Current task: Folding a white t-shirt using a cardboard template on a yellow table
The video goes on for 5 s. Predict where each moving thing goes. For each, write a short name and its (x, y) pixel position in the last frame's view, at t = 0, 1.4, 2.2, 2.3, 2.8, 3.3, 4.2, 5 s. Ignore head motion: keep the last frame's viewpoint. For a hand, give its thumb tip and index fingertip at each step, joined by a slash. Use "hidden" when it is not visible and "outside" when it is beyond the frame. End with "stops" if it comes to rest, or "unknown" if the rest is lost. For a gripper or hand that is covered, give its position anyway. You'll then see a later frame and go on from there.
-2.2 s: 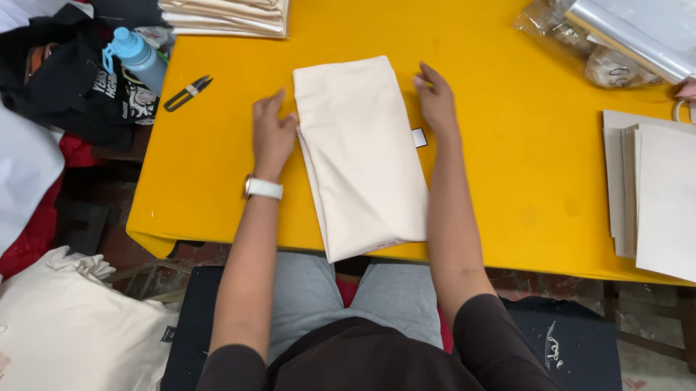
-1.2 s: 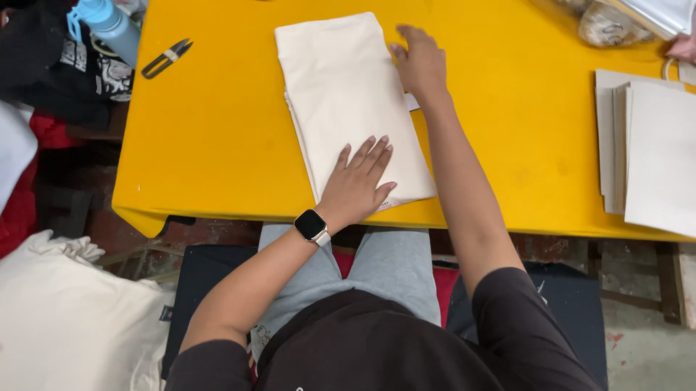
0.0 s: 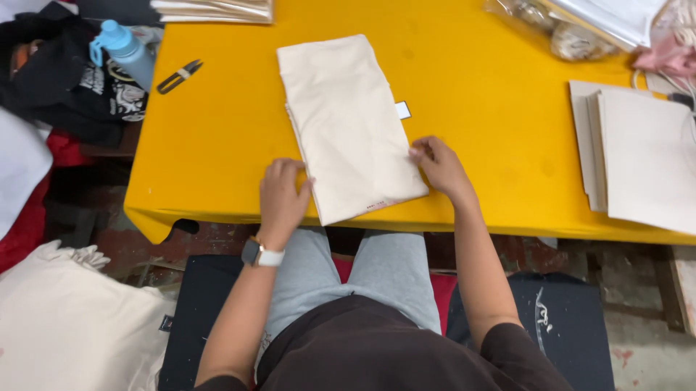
folded cream-white t-shirt: (348, 130) (345, 121) (411, 16) (420, 73) (401, 152) (400, 134) (389, 132) (389, 135)
left hand: (314, 179)/(306, 165) (283, 74)/(284, 76) (340, 16)/(312, 2) (361, 108)/(342, 100) (376, 188)/(386, 176) (387, 163)/(383, 168) (433, 185)/(440, 171) (369, 204)/(352, 190)
right hand: (411, 153)/(412, 145) (380, 64)/(382, 62) unknown

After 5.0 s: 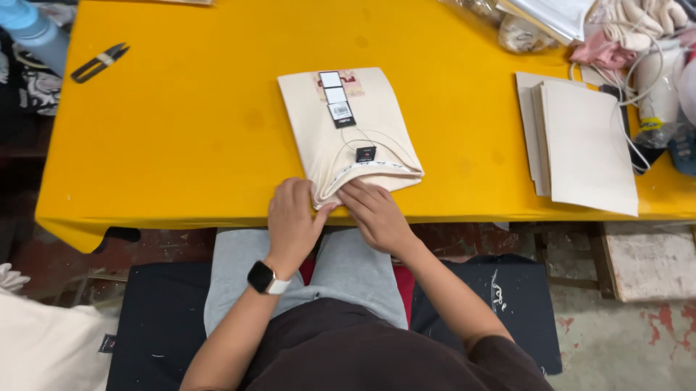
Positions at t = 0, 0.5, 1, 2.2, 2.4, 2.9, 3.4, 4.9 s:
folded cream-white t-shirt: (348, 133) (342, 122) (343, 129) (357, 128) (356, 128) (359, 129) (358, 129) (364, 133)
left hand: (330, 206)/(312, 192) (319, 198)/(321, 200) (320, 203)/(318, 203) (318, 201)/(321, 200) (360, 216)/(373, 207) (398, 203)/(401, 197) (319, 178)/(307, 158) (323, 200)/(300, 191)
right hand: (352, 209)/(340, 199) (300, 176)/(300, 164) (409, 178)/(405, 176) (418, 191)/(423, 188) (416, 186)/(426, 175) (418, 194)/(420, 192) (417, 191)/(418, 194) (419, 193)/(422, 197)

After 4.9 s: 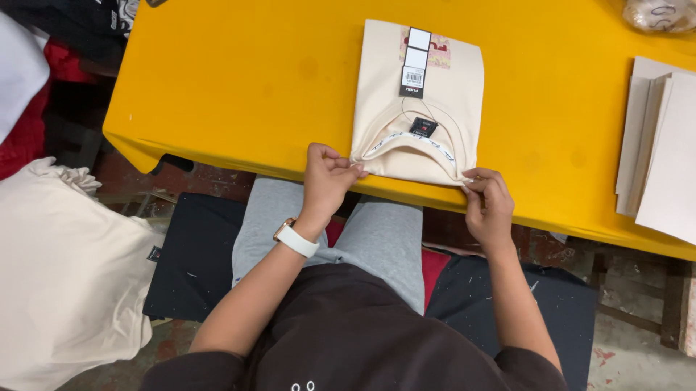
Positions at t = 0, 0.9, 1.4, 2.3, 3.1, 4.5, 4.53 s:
left hand: (359, 168)/(338, 155) (352, 172)/(343, 166) (355, 181)/(353, 179) (351, 193)/(349, 176) (333, 160)/(330, 148) (393, 209)/(406, 199) (408, 212)/(423, 200)
right hand: (467, 183)/(469, 188) (461, 185)/(464, 190) (462, 183)/(465, 189) (484, 180)/(482, 184) (462, 189)/(475, 186) (471, 183)/(482, 173) (474, 180)/(493, 167)

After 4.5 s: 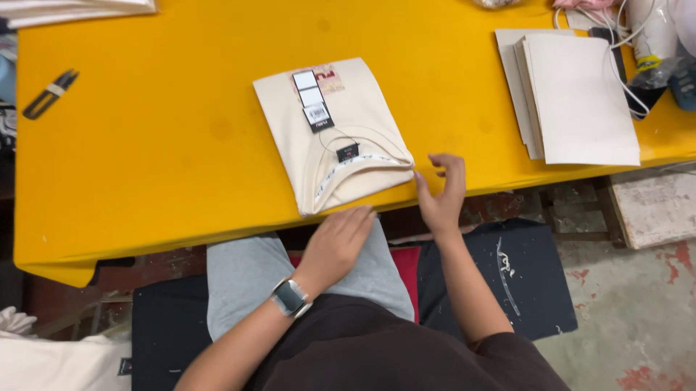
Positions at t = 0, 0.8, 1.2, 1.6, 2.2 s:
left hand: (363, 227)/(372, 212) (369, 226)/(378, 210) (366, 196)/(373, 183) (403, 183)/(402, 183) (397, 182)/(405, 174)
right hand: (410, 176)/(421, 160) (419, 186)/(430, 172) (404, 183)/(416, 179) (415, 182)/(423, 180) (408, 180)/(421, 170)

